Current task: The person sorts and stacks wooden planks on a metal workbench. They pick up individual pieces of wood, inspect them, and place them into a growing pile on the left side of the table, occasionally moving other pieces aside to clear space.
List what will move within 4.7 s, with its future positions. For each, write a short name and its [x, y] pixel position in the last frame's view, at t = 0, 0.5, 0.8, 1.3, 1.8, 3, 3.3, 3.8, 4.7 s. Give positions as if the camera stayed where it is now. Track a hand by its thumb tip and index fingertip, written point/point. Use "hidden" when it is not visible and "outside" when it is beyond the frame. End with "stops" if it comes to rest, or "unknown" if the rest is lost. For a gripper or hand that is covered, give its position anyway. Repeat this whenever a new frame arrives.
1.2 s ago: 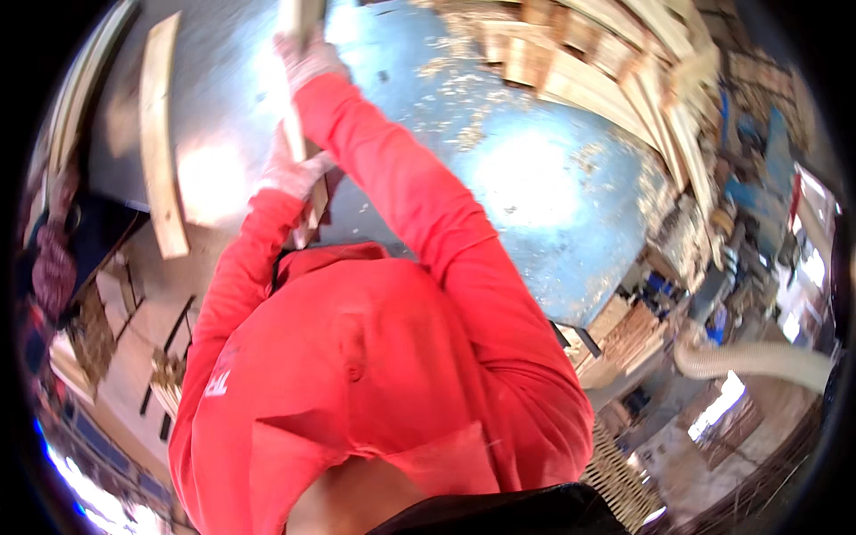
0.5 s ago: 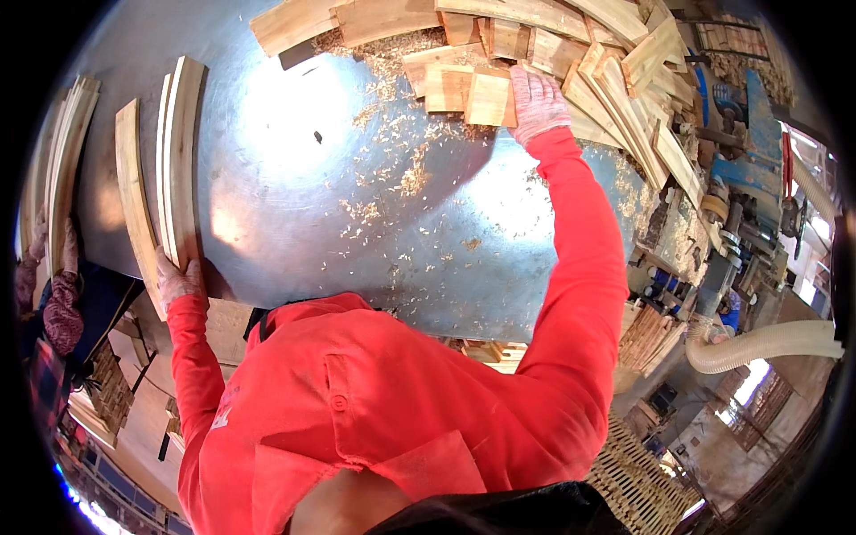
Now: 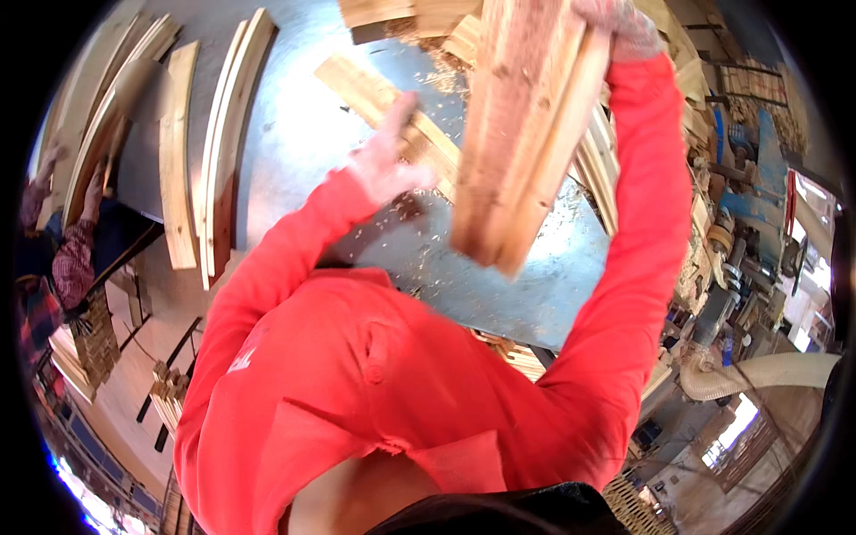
bundle of pale wooden planks: [230, 140] [230, 140] [230, 140] [230, 140] [230, 140] [230, 140] [230, 140] [230, 140] [169, 116]
bundle of reddish and pale planks: [528, 127] [326, 152] [314, 144] [297, 156] [295, 134] [243, 134] [252, 133] [242, 126] [209, 114]
yellowish wooden plank: [401, 123] [401, 123] [401, 123] [349, 166] [316, 135] [249, 134] [257, 135] [249, 128] [216, 115]
pale wooden plank: hidden hidden hidden hidden [416, 26] [396, 106] [287, 151] [262, 129] [224, 116]
brownish wooden plank: hidden hidden hidden hidden hidden [436, 55] [436, 55] [392, 92] [387, 132]
left hand: [438, 171]/[417, 98] [306, 171]/[303, 161] [332, 176]/[290, 139] [299, 161]/[278, 138] [306, 157]/[284, 140] [252, 156]/[228, 134] [266, 166]/[227, 137] [250, 176]/[211, 141] [156, 192]/[145, 181]
right hand: outside [400, 79]/[404, 95] [342, 77]/[359, 85] [332, 163]/[363, 133] [512, 69]/[537, 19] [414, 113]/[379, 80] [269, 94]/[298, 100] [412, 103]/[412, 81] [404, 78]/[430, 40]

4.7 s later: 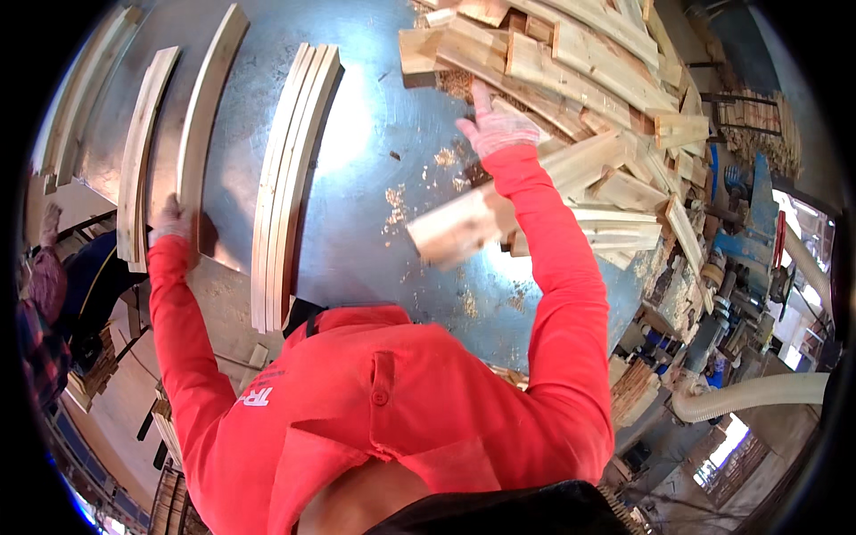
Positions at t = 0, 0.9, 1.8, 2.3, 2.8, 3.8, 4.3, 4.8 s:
long light wooden plank: hidden hidden [455, 140] [415, 188] [385, 200] [445, 166] [398, 184] [340, 175]
knotty wooden plank: hidden hidden hidden hidden hidden hidden [575, 247] [521, 203]
left hand: [181, 207]/[169, 193] [305, 237]/[267, 189] [326, 237]/[301, 193] [417, 234]/[426, 201] [389, 205]/[394, 193] [317, 177]/[326, 175] [380, 202]/[395, 193] [323, 191]/[307, 172]

